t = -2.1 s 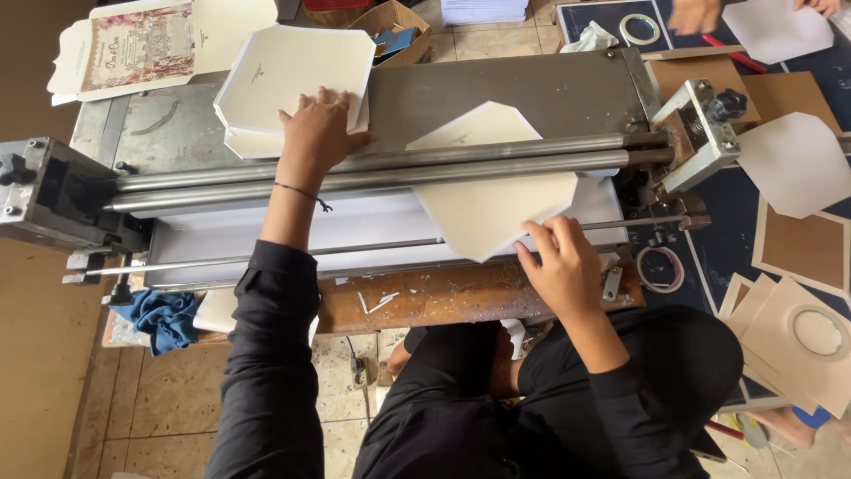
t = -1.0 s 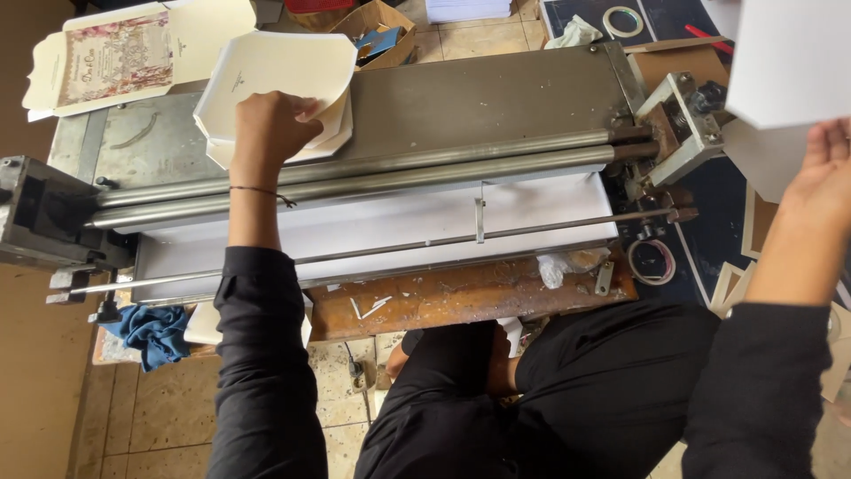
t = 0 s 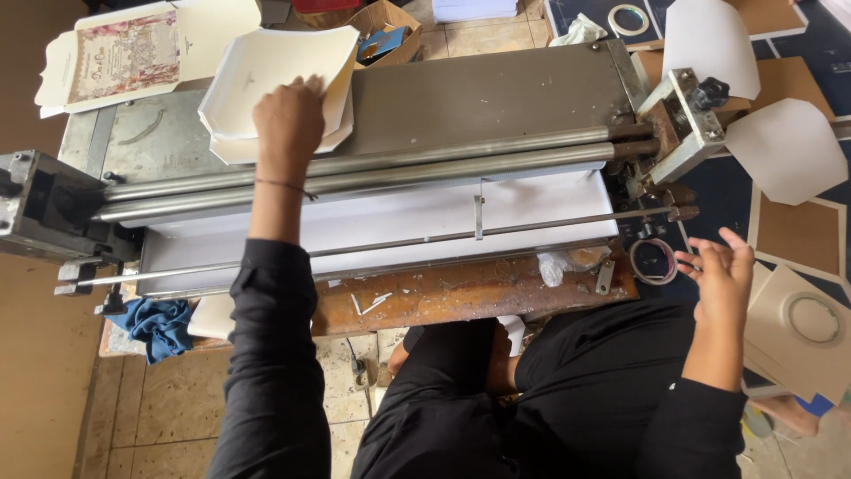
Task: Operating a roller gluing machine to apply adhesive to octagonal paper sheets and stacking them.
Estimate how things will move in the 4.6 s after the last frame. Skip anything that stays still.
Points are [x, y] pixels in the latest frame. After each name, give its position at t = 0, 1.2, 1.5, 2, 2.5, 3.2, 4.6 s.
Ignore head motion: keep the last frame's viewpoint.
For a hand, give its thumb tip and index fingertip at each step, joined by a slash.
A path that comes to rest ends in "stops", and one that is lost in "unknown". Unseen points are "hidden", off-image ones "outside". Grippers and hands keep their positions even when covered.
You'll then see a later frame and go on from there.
cream octagonal paper sheet: [283, 80] [459, 123] [452, 126] [443, 128] [435, 129] stops
left hand: [310, 87]/[317, 88] [469, 187]/[494, 142] [467, 191]/[488, 140] [481, 193]/[480, 140] [481, 189]/[472, 137] [483, 186]/[469, 137] [499, 199]/[471, 138]
right hand: [706, 242]/[722, 228] [637, 257]/[647, 245] [632, 260]/[640, 251] stops

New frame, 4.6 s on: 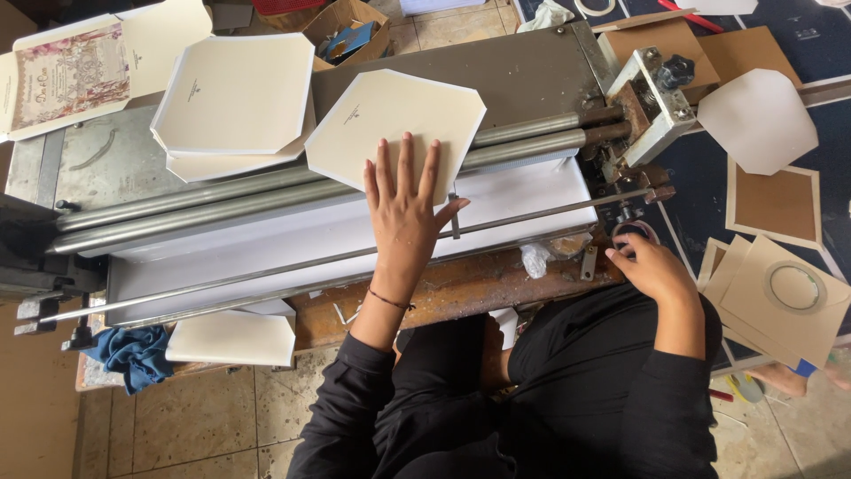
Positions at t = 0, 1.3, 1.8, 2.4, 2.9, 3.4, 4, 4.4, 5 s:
cream octagonal paper sheet: [395, 134] [411, 126] [408, 127] stops
left hand: [471, 200]/[435, 140] [484, 208]/[451, 146] [481, 206]/[447, 145] stops

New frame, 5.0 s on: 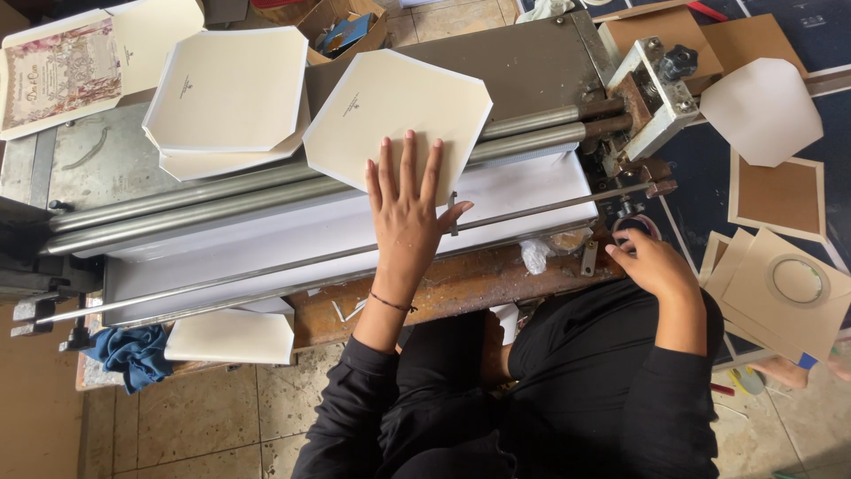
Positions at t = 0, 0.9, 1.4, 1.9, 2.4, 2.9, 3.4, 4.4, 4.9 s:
cream octagonal paper sheet: [396, 121] [400, 121] [401, 121] [403, 122] [405, 123] [409, 123] [406, 78] [452, 177] [459, 245]
left hand: [477, 202]/[438, 140] [480, 203]/[441, 140] [483, 209]/[442, 142] [483, 209]/[443, 144] [480, 208]/[444, 144] [487, 217]/[449, 146] [454, 118]/[435, 103] [313, 152]/[281, 112] [277, 122]/[267, 112]
right hand: [611, 246]/[616, 237] [610, 247]/[615, 237] [611, 247]/[616, 237] [610, 247]/[616, 237] [611, 247]/[616, 238] [611, 247]/[616, 238] [609, 245]/[615, 235] [495, 238]/[496, 210] [539, 284]/[530, 282]

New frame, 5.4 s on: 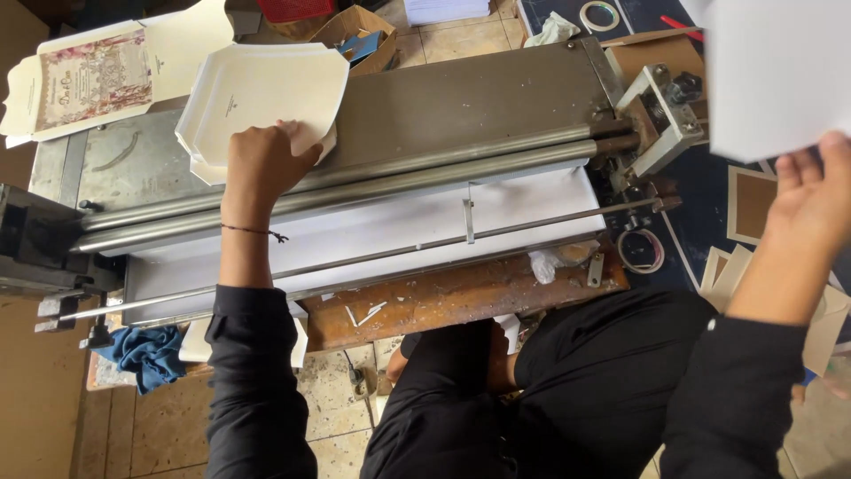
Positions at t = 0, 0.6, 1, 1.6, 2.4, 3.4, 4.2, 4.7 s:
cream octagonal paper sheet: [782, 73] [691, 73] stops
cream octagonal paper sheet: [271, 100] [267, 104] [374, 70] [469, 121] [502, 226] [773, 185] [775, 187] [787, 190]
cream octagonal paper sheet: hidden hidden [249, 104] [249, 104] [245, 101] [463, 125] [483, 120] [478, 119]
left hand: [315, 147]/[292, 142] [309, 141]/[301, 127] [396, 103]/[390, 111] [392, 109]/[377, 72] [283, 87]/[281, 110] [463, 189]/[486, 146] [476, 185]/[500, 147] [467, 187]/[494, 146]
right hand: [835, 135]/[841, 128] [725, 173]/[724, 169] [685, 223]/[700, 211] [621, 233]/[625, 215] [568, 253]/[557, 252] [754, 265]/[764, 275] [754, 274]/[762, 287] [763, 275]/[777, 269]

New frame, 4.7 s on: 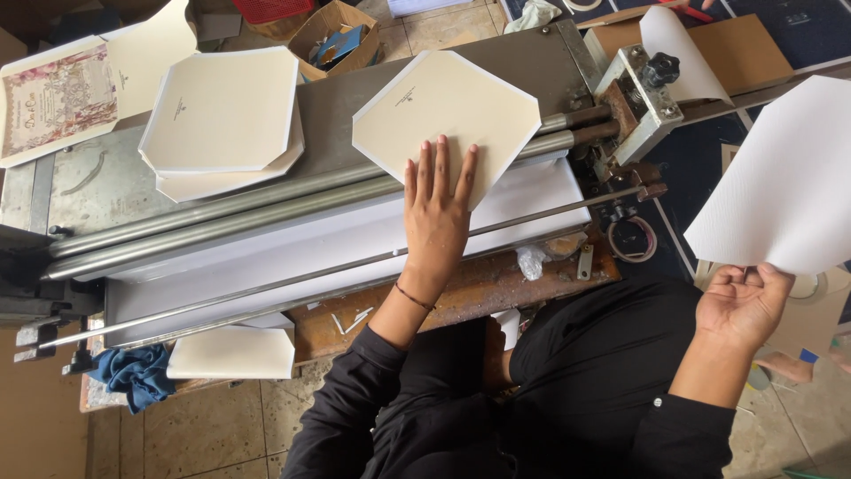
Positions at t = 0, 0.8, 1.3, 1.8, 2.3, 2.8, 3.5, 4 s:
cream octagonal paper sheet: [782, 178] [781, 164] [756, 41] [652, 45] stops
cream octagonal paper sheet: [445, 125] [436, 129] [430, 129] [420, 128] [436, 130] [397, 93] [439, 191] [453, 244]
left hand: [448, 191]/[471, 147] [444, 192]/[463, 147] [439, 195]/[461, 149] [460, 194]/[451, 149] [482, 204]/[462, 149] [440, 126]/[416, 101] [297, 169]/[267, 126] [259, 131]/[243, 99]
right hand: [763, 265]/[777, 257] [754, 250]/[767, 250] [777, 102]/[792, 95] [701, 141]/[707, 142] [713, 212]/[738, 199] [710, 215]/[733, 200] [496, 234]/[495, 227] [559, 269]/[548, 276]

